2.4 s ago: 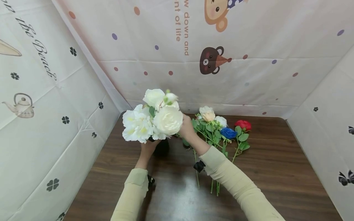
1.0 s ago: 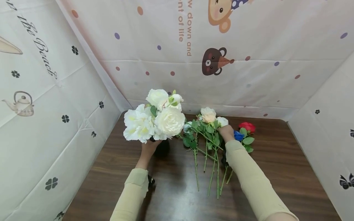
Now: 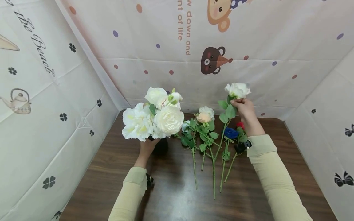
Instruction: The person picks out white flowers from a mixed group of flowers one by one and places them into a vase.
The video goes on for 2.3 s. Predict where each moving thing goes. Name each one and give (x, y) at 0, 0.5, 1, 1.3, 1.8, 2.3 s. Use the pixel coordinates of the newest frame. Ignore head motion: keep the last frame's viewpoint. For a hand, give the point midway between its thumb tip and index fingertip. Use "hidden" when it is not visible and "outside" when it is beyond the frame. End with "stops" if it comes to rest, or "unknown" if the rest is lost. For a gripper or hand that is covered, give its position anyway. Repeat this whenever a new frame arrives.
large white rose: (237, 91) (277, 88) (298, 124) (286, 119) (237, 114) (229, 104)
right hand: (234, 101) (261, 94) (268, 117) (258, 110) (219, 112) (205, 109)

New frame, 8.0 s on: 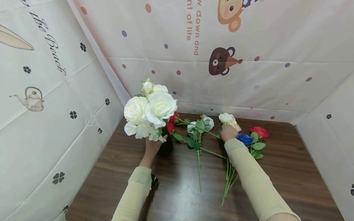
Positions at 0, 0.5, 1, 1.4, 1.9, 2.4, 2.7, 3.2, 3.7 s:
smaller white rose: (226, 118) (221, 115) (219, 104) (224, 93) (233, 73) (256, 60) (253, 68) (220, 75) (182, 96)
right hand: (228, 133) (228, 128) (228, 121) (228, 114) (230, 99) (230, 93) (218, 99) (192, 105) (172, 117)

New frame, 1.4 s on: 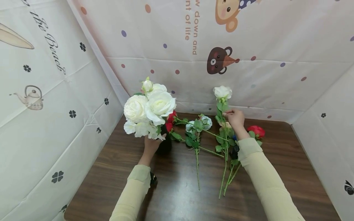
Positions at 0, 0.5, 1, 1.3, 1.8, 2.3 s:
smaller white rose: (222, 93) (231, 73) (252, 60) (250, 67) (217, 74) (181, 95)
right hand: (226, 113) (228, 98) (227, 92) (215, 97) (191, 103) (171, 116)

